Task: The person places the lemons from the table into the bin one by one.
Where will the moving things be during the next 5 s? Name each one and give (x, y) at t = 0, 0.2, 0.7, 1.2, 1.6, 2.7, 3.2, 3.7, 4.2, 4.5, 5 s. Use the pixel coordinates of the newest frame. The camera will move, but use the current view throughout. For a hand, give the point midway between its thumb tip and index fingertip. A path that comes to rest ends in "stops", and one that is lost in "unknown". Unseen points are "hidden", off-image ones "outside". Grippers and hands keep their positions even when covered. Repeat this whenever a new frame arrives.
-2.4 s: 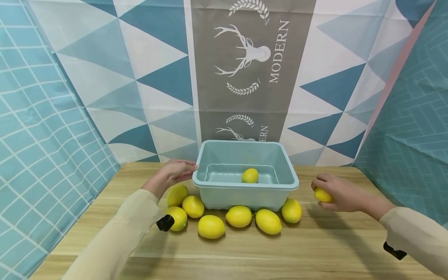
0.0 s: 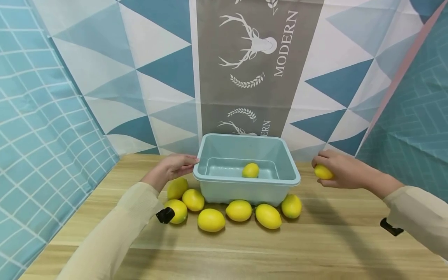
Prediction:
yellow lemon: (323, 172) (322, 169) (318, 165) (316, 166) (314, 163) (309, 159) (303, 156) (295, 151) (291, 148) (288, 147) (286, 144)
right hand: (315, 177) (313, 175) (309, 171) (307, 173) (306, 170) (300, 165) (294, 161) (287, 156) (283, 154) (281, 152) (279, 151)

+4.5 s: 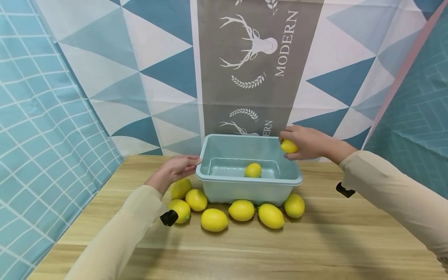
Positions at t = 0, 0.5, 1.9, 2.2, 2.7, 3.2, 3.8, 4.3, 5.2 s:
yellow lemon: (290, 146) (287, 144) (285, 144) (283, 145) (281, 144) (276, 145) (265, 145) (256, 142) (249, 142)
right hand: (282, 152) (280, 150) (278, 150) (277, 151) (275, 150) (269, 152) (257, 151) (247, 147) (240, 147)

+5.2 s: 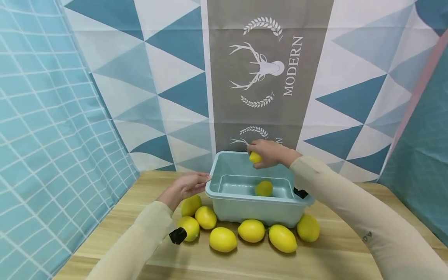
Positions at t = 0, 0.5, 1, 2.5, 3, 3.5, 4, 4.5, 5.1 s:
yellow lemon: (256, 157) (256, 162) (248, 175) (243, 184) stops
right hand: (248, 162) (249, 168) (243, 182) (252, 180) (260, 180) (276, 185) (298, 179) (319, 198) (315, 227)

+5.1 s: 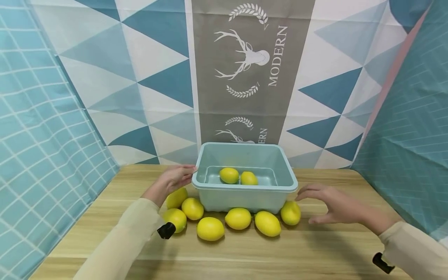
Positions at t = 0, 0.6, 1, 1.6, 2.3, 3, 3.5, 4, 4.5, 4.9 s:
yellow lemon: (290, 213) (290, 213) (290, 213) (293, 216) (301, 225) (302, 224) (301, 223) (309, 219) (313, 217) (316, 213)
right hand: (299, 213) (291, 219) (289, 219) (286, 222) (288, 236) (289, 232) (290, 229) (301, 226) (306, 224) (307, 220)

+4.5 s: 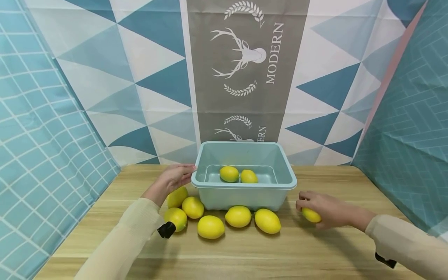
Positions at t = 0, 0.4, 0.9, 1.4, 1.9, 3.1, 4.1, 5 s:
yellow lemon: (311, 214) (314, 210) (319, 202) (318, 191) (316, 182) (299, 165) (286, 159) (271, 152)
right hand: (305, 221) (306, 217) (311, 209) (310, 199) (307, 189) (292, 172) (280, 168) (265, 159)

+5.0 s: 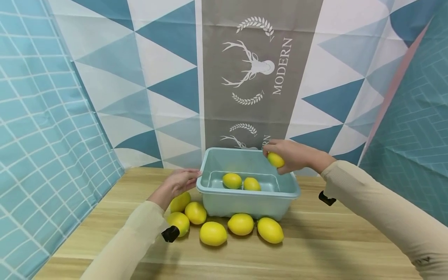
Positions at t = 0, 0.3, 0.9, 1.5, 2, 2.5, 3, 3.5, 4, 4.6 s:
yellow lemon: (277, 159) (273, 158) (264, 154) (261, 148) (252, 149) (250, 153) (254, 160) (253, 166) (261, 174) (266, 181)
right hand: (271, 166) (267, 164) (256, 160) (253, 155) (244, 155) (243, 159) (249, 166) (249, 173) (256, 181) (258, 185)

